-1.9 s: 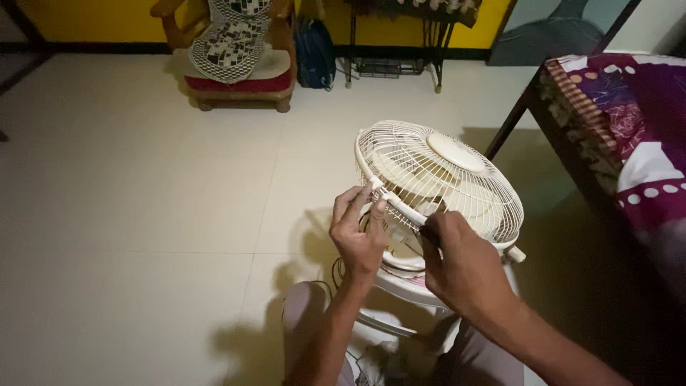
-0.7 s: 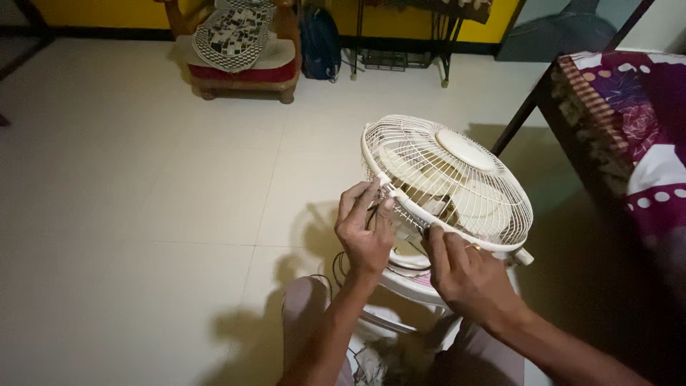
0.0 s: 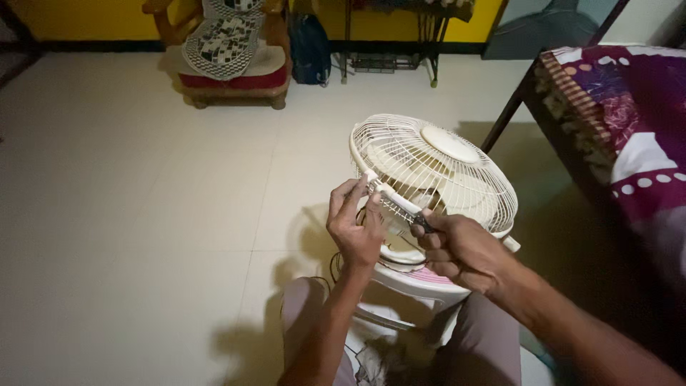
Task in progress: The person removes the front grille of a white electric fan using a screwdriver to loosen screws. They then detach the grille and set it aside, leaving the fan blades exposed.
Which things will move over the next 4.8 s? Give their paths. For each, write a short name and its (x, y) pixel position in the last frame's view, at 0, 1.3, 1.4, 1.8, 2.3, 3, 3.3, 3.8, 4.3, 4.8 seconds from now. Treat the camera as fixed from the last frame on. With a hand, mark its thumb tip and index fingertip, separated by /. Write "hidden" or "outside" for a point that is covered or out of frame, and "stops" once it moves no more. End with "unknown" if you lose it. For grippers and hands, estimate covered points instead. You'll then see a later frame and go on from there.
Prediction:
right hand: (430, 214)/(426, 233) (423, 215)/(427, 235) (424, 220)/(425, 238) (429, 233)/(428, 208) (425, 228)/(432, 222) (414, 223)/(415, 244) (415, 232)/(423, 221) (418, 239)/(425, 217) (426, 241)/(428, 214) (426, 224)/(430, 236)

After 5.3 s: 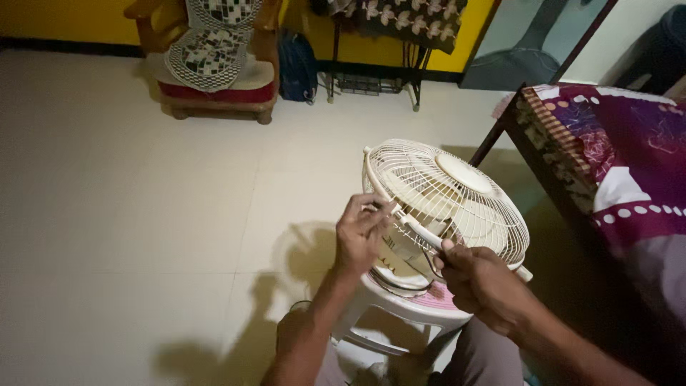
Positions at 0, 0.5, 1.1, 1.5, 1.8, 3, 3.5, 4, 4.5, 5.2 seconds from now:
black-handled screwdriver: (442, 255) (444, 249) (435, 248) (430, 250) (434, 257) (431, 250) (432, 253) (427, 250) (435, 256) (426, 256)
left hand: (390, 218)/(397, 203) (403, 220)/(392, 199) (398, 219)/(388, 199) (394, 218)/(388, 200) (396, 219)/(387, 201) (389, 218)/(384, 199) (391, 218)/(383, 199) (388, 219)/(382, 199) (397, 238)/(398, 210) (402, 234)/(407, 223)
right hand: (450, 245)/(442, 265) (432, 264)/(444, 239) (437, 258)/(438, 251) (439, 249)/(435, 260) (439, 245)/(436, 260) (442, 252)/(443, 266) (440, 265)/(446, 244) (434, 245)/(435, 262) (438, 245)/(438, 265) (445, 283)/(444, 252)

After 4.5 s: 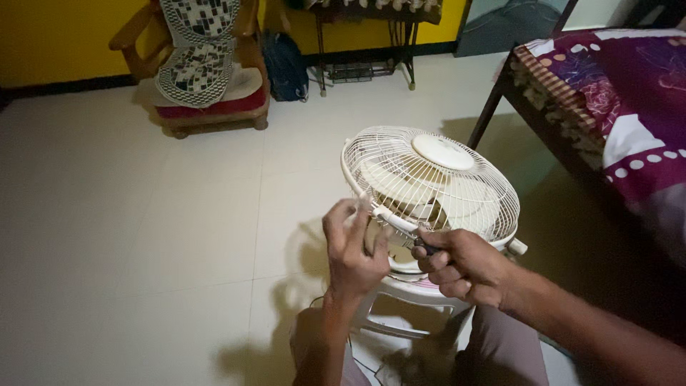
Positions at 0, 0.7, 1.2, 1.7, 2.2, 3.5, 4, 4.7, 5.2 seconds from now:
black-handled screwdriver: (422, 243) (415, 244) (419, 244) (417, 243) (418, 247) (423, 240) (419, 240) (435, 269) (468, 261)
left hand: (380, 231)/(374, 203) (384, 226)/(386, 215) (370, 218)/(361, 199) (369, 215)/(359, 197) (369, 216)/(358, 197) (373, 217)/(361, 199) (372, 217)/(361, 198) (368, 216)/(356, 194) (376, 216)/(358, 195)
right hand: (424, 231)/(426, 252) (437, 269)/(432, 238) (438, 266)/(439, 243) (425, 241)/(434, 271) (429, 243)/(431, 268) (423, 259)/(430, 245) (419, 229)/(425, 256) (439, 275)/(426, 280) (452, 271)/(467, 254)

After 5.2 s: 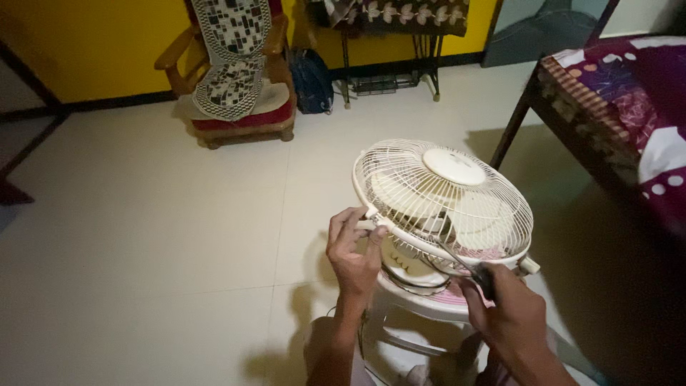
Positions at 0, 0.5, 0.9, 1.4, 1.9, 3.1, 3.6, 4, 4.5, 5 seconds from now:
black-handled screwdriver: (477, 274) (462, 276) (462, 277) (426, 258) (425, 261) (410, 254) (415, 253) (421, 249) (418, 245) (415, 241)
white electric table fan: (442, 206) (445, 203) (446, 200) (445, 204) (447, 202) (444, 201) (442, 201) (443, 202) (431, 202) (419, 198)
left hand: (383, 226)/(367, 205) (376, 228)/(364, 207) (374, 228)/(363, 206) (374, 229)/(363, 208) (374, 230)/(364, 211) (375, 227)/(366, 209) (376, 228)/(365, 209) (374, 229)/(364, 212) (375, 228)/(368, 212) (363, 214)/(363, 210)
right hand: (461, 284)/(477, 267) (464, 281)/(465, 252) (461, 289)/(460, 264) (431, 281)/(430, 248) (430, 285)/(418, 251) (435, 278)/(419, 245) (426, 273)/(430, 245) (420, 254)/(430, 259) (444, 274)/(438, 244) (426, 243)/(434, 233)

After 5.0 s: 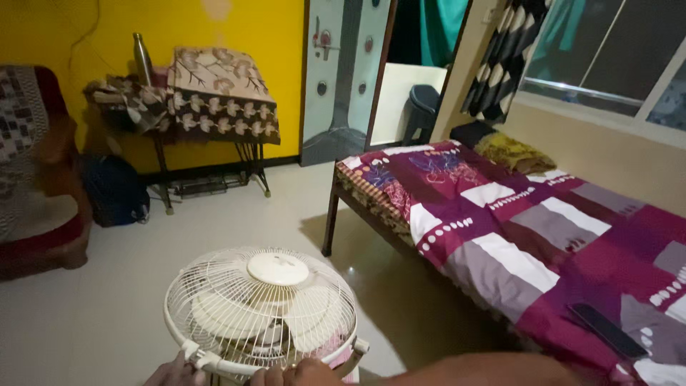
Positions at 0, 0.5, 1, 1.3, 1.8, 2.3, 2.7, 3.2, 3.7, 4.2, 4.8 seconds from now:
black-handled screwdriver: (247, 379) (244, 374) outside outside (244, 383) outside outside outside outside outside outside
white electric table fan: (260, 313) (256, 314) (265, 329) (266, 325) (269, 320) (274, 327) (274, 327) (274, 326) (275, 330) (275, 324) (281, 321)
left hand: (195, 354)/(196, 348) (171, 350)/(162, 335) (180, 384)/(178, 360) (184, 381)/(179, 357) (183, 381)/(179, 355) (201, 381)/(185, 357) (199, 381)/(184, 358) (192, 378)/(181, 358) (195, 381)/(183, 359) (191, 381)/(174, 358) (191, 385)/(177, 363)
right hand: (265, 372)/(272, 357) (252, 380)/(261, 369) outside outside (245, 378)/outside outside outside/(257, 377) outside outside outside outside

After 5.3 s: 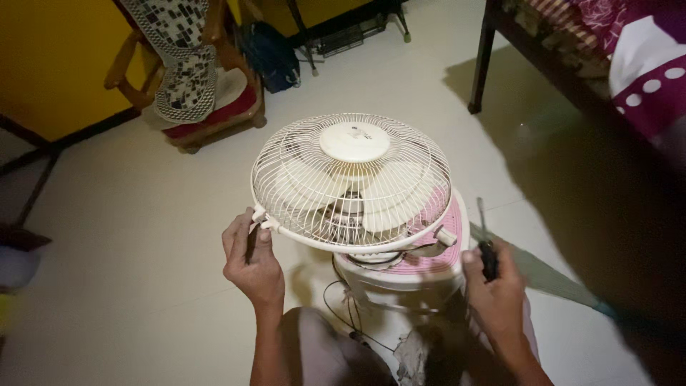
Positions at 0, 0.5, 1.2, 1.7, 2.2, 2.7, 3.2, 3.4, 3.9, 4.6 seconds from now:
black-handled screwdriver: (487, 249) (467, 243) (302, 263) (297, 257) (286, 253) (278, 251) (285, 256) (290, 256) (299, 253) (292, 250)
white electric table fan: (352, 184) (353, 186) (353, 182) (351, 182) (351, 181) (350, 180) (345, 184) (345, 182) (338, 185) (330, 191)
right hand: (465, 256)/(472, 252) (470, 261)/(468, 256) (318, 285)/(306, 258) (318, 283)/(300, 250) (296, 286)/(285, 253) (290, 284)/(280, 254) (286, 274)/(291, 247) (286, 270)/(300, 256) (297, 271)/(310, 252) (316, 270)/(309, 254)

